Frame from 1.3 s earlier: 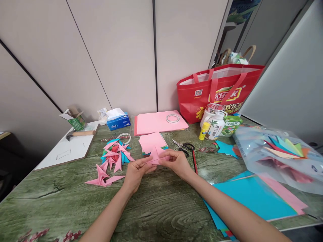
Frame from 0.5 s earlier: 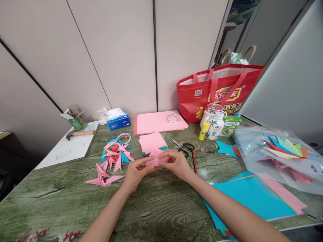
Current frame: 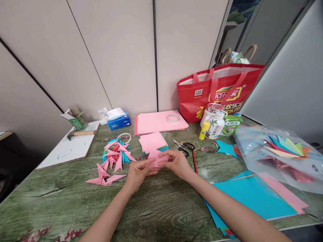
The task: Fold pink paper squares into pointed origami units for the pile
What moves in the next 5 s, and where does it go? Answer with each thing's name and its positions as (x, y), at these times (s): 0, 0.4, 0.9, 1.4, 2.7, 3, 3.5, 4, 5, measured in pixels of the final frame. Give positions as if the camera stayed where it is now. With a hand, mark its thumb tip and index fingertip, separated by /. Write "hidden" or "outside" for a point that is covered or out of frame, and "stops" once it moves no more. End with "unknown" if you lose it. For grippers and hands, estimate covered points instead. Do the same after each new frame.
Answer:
left hand: (154, 166)/(156, 160) (153, 165)/(154, 158) (152, 163)/(153, 155) (151, 163)/(152, 155) (154, 164)/(146, 149) (155, 164)/(148, 151) (152, 162)/(145, 149) (156, 165)/(149, 152) (154, 163)/(154, 164)
right hand: (158, 165)/(159, 158) (158, 166)/(159, 154) (161, 165)/(162, 157) (160, 162)/(162, 160) (157, 167)/(159, 157) (157, 168)/(160, 153) (162, 164)/(162, 153) (157, 165)/(159, 157) (160, 156)/(158, 154)

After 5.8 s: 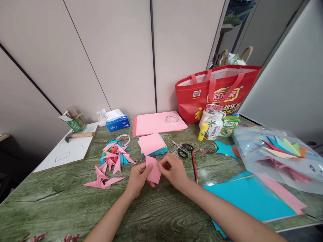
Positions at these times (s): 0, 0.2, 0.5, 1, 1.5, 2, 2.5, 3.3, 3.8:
folded pink origami paper: (153, 169) (152, 170) (152, 171) (150, 175) (150, 179) (149, 182) (152, 172) (155, 174) (157, 178)
left hand: (154, 165)/(157, 171) (153, 164)/(156, 171) (151, 163)/(156, 171) (145, 162)/(146, 173) (145, 164)/(142, 176) (146, 165)/(141, 177) (153, 166)/(153, 174) (159, 172)/(157, 176) (161, 175)/(163, 183)
right hand: (159, 164)/(161, 168) (157, 167)/(155, 163) (157, 166)/(151, 158) (155, 171)/(147, 160) (155, 175)/(146, 163) (156, 179)/(145, 167) (158, 171)/(150, 159) (158, 160)/(153, 158) (158, 160)/(158, 164)

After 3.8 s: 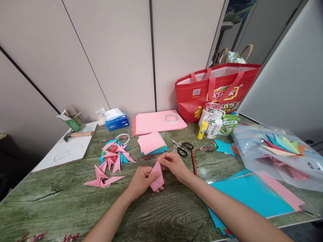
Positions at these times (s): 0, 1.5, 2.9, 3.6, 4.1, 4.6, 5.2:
folded pink origami paper: (157, 177) (156, 171) (160, 176) (155, 169) (150, 163) (155, 164) (154, 166)
left hand: (161, 173)/(162, 181) (157, 168)/(162, 175) (167, 175)/(169, 182) (160, 168)/(163, 176) (155, 164)/(157, 168) (152, 163)/(150, 165) (152, 165)/(151, 162)
right hand: (158, 159)/(158, 163) (156, 166)/(154, 160) (159, 157)/(159, 165) (157, 158)/(159, 166) (157, 160)/(155, 159) (158, 159)/(159, 150) (156, 164)/(157, 159)

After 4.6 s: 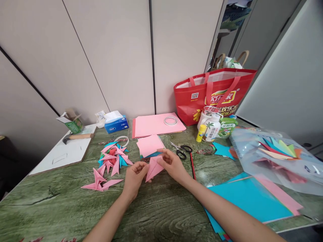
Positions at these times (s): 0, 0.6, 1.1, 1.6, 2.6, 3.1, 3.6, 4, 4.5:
folded pink origami paper: (154, 167) (153, 169) (153, 168) (152, 168) (151, 161) (151, 161) (150, 162) (149, 164) (149, 166)
left hand: (151, 166)/(149, 168) (151, 168)/(150, 165) (151, 168)/(150, 164) (150, 168)/(151, 167) (150, 168)/(146, 162) (150, 167)/(147, 162) (152, 167)/(150, 163) (152, 168)/(152, 168) (153, 169)/(154, 170)
right hand: (157, 162)/(158, 153) (155, 167)/(156, 162) (154, 167)/(154, 164) (154, 167)/(152, 166) (154, 167)/(156, 162) (154, 168)/(158, 162) (153, 168)/(156, 166) (152, 172)/(154, 169) (153, 174)/(155, 170)

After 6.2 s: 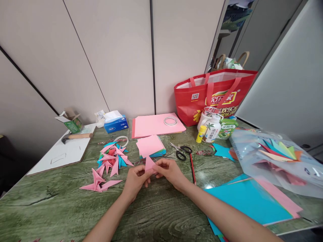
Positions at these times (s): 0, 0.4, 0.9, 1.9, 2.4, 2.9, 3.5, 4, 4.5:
folded pink origami paper: (149, 165) (152, 165) (148, 163) (146, 169) (146, 172) (149, 175) (151, 169) (154, 175) (152, 168)
left hand: (154, 170)/(152, 177) (156, 173)/(154, 176) (150, 167)/(151, 169) (148, 168)/(147, 166) (147, 169)/(146, 167) (151, 173)/(150, 171) (152, 169)/(148, 175) (154, 173)/(152, 177) (153, 169)/(150, 174)
right hand: (153, 167)/(154, 169) (152, 168)/(154, 170) (152, 169)/(153, 167) (155, 168)/(153, 168) (154, 171)/(152, 170) (153, 170)/(156, 178) (154, 166)/(156, 173) (153, 169)/(155, 176) (154, 166)/(153, 167)

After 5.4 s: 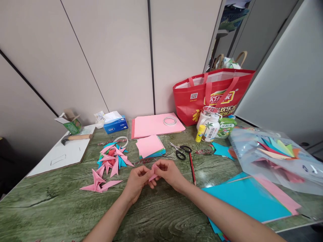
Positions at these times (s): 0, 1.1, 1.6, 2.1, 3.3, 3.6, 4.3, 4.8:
folded pink origami paper: (153, 173) (155, 168) (153, 170) (152, 172) (155, 165) (157, 166) (156, 167) (156, 170)
left hand: (155, 170)/(154, 177) (152, 168)/(151, 179) (153, 170)/(152, 175) (152, 169)/(151, 174) (153, 169)/(150, 169) (154, 171)/(152, 172) (151, 170)/(150, 169) (151, 170)/(151, 173)
right hand: (152, 168)/(154, 171) (153, 166)/(154, 168) (152, 169)/(154, 170) (153, 170)/(153, 170) (153, 168)/(153, 168) (154, 169)/(155, 164) (153, 170)/(153, 168) (152, 172)/(154, 173)

